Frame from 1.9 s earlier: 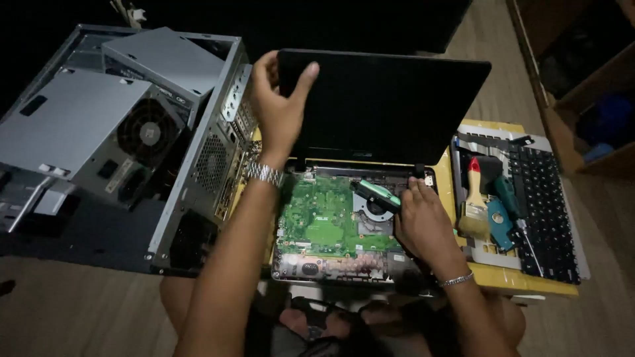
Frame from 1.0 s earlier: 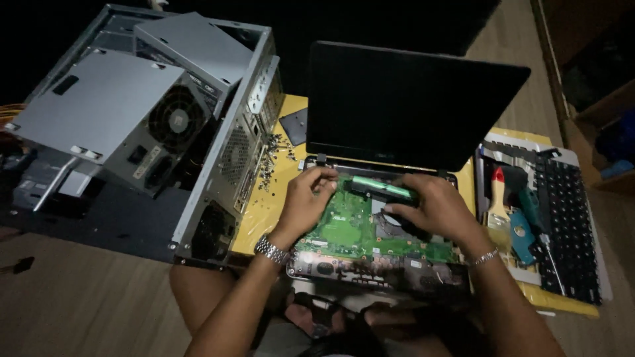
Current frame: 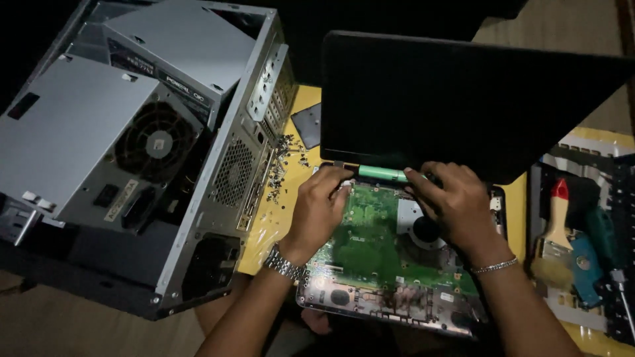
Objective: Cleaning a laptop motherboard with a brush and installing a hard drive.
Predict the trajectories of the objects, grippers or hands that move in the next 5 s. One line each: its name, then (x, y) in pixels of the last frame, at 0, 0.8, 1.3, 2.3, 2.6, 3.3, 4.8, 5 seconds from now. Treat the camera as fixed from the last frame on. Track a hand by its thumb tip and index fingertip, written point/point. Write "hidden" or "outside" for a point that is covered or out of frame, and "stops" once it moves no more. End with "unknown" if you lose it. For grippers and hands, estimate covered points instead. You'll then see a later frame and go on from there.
left hand: (349, 190)/(353, 175) (348, 190)/(353, 174) (350, 191)/(355, 177) (348, 190)/(360, 171) (347, 195)/(360, 170) (338, 182)/(354, 181) (342, 193)/(346, 184) (342, 190)/(347, 185)
right hand: (412, 184)/(406, 174) (421, 186)/(407, 176) (420, 183)/(408, 174) (398, 197)/(399, 177) (395, 197)/(398, 177) (438, 200)/(443, 189) (356, 191)/(354, 187) (355, 190)/(354, 187)

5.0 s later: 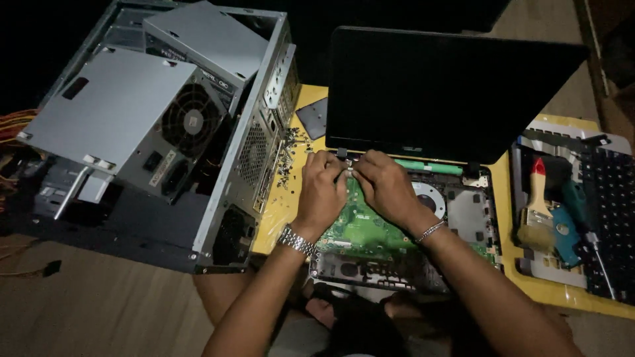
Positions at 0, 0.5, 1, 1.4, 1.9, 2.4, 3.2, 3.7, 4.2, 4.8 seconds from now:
wooden paintbrush with red tip: (537, 206) (537, 206) (537, 206) (537, 206) (561, 206) (458, 271) (446, 203) (387, 203) (337, 234) (369, 206)
left hand: (343, 174)/(347, 169) (339, 176)/(347, 177) (338, 183)/(352, 173) (378, 221)/(381, 183) (405, 301)/(425, 229) (422, 293)/(412, 220) (395, 294)/(378, 234) (376, 291)/(369, 256) (378, 282)/(370, 252) (385, 299)/(368, 263)
right hand: (354, 174)/(353, 172) (356, 176)/(355, 177) (449, 232)/(452, 211) (508, 223)/(538, 210) (538, 233)/(566, 206) (471, 268)/(468, 243) (441, 211)/(433, 197) (373, 216)/(369, 216) (329, 251)/(321, 249) (359, 217)/(354, 209)

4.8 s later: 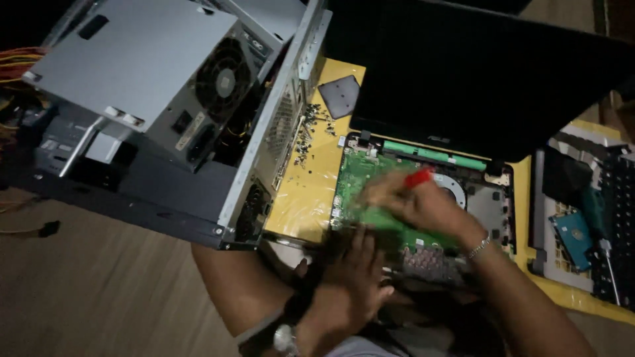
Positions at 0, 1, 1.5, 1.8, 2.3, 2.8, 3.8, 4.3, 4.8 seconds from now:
wooden paintbrush with red tip: (386, 194) (430, 233) (340, 274) (479, 295) (476, 303) (581, 243) (528, 233) stops
left hand: (391, 289)/(377, 251) (388, 240)/(380, 178) (366, 197)/(375, 181) (367, 201)/(377, 182) (371, 201)/(381, 181) (371, 201)/(380, 182) (378, 207)/(383, 181) (364, 183)/(365, 154) (379, 17)/(346, 3)
right hand: (376, 204)/(370, 195) (416, 242)/(410, 229) (348, 268)/(330, 255) (475, 305)/(457, 284) (474, 321)/(467, 270) (542, 268)/(600, 228) (565, 247)/(588, 232) (518, 297)/(524, 328) (499, 289)/(481, 305)

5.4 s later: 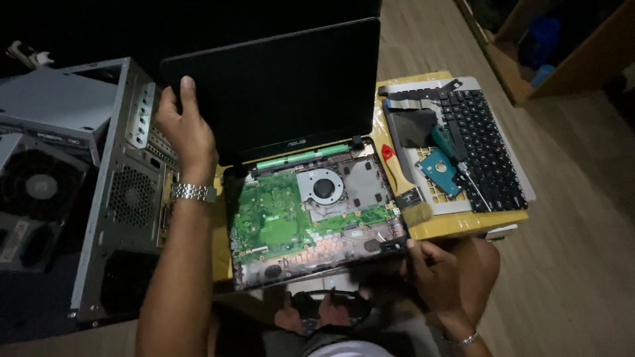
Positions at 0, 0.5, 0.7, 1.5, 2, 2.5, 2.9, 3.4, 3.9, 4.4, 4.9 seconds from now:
hard drive with blue circuit board: (440, 172) (440, 172) (440, 172) (440, 172) (440, 172) (440, 172) (440, 172) (428, 169) (435, 182) (437, 189) (431, 200)
left hand: (187, 79)/(198, 98) (193, 91)/(194, 88) (206, 103)/(173, 87) (213, 242)/(206, 231) (194, 250)/(182, 236) (198, 248)/(192, 244) (203, 245)/(199, 239) (205, 243)/(199, 238) (317, 236)/(308, 205) (361, 263)/(355, 216) (374, 258)/(358, 208)
right hand: (410, 244)/(405, 270) (415, 246)/(408, 253) (417, 239)/(421, 242) (437, 223)/(439, 222) (434, 215)/(437, 203) (441, 200)/(449, 185) (434, 190)/(444, 174) (427, 184)/(437, 175) (434, 220)/(437, 192) (454, 211)/(454, 191) (457, 222)/(458, 212)

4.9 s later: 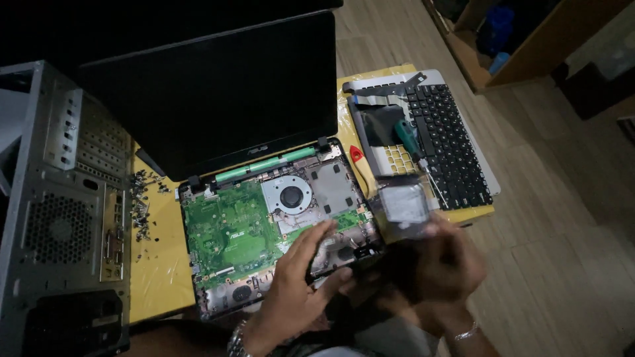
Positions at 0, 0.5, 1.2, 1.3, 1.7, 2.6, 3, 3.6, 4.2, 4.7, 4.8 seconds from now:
wooden paintbrush with red tip: (367, 178) (367, 178) (420, 222) (402, 244) (368, 266) (372, 236) (354, 212) (330, 201) (353, 177) (470, 154) (465, 153)
hard drive with blue circuit board: (405, 203) (288, 241) (265, 273) (271, 276) (278, 276) (285, 250) (277, 240) (270, 230) (287, 253) (271, 258) (275, 261)
left hand: (351, 273)/(331, 216) (291, 252)/(257, 205) (290, 317)/(265, 231) (297, 324)/(270, 233) (287, 346)/(276, 241) (293, 301)/(275, 207) (269, 260)/(280, 209) (266, 253)/(268, 206) (293, 288)/(281, 214) (283, 291)/(265, 223) (288, 293)/(269, 226)
right hand: (432, 225)/(431, 213) (372, 225)/(382, 194) (408, 242)/(420, 245) (382, 276)/(386, 242) (332, 290)/(336, 279) (347, 256)/(338, 245) (324, 239)/(324, 223) (313, 233)/(311, 221) (338, 199)/(335, 186) (452, 172)/(460, 177) (451, 169)/(458, 174)

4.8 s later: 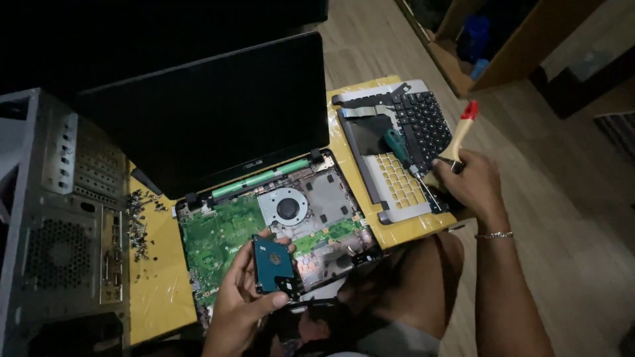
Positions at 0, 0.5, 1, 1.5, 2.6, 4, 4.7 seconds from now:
wooden paintbrush with red tip: (453, 149) (454, 133) (368, 149) (449, 96) (406, 174) (505, 119) (475, 147)
black laptop keyboard: (429, 141) (423, 150) (390, 138) (372, 147) (372, 147) (449, 134) (426, 153)
silver metal bracket plate: hidden hidden (403, 117) (403, 117) (367, 161) (476, 102) (444, 135)
right hand: (441, 166)/(448, 170) (448, 146)/(455, 151) (377, 164)/(386, 160) (435, 116)/(443, 98) (388, 180)/(392, 156) (480, 131)/(484, 130) (471, 162)/(467, 153)

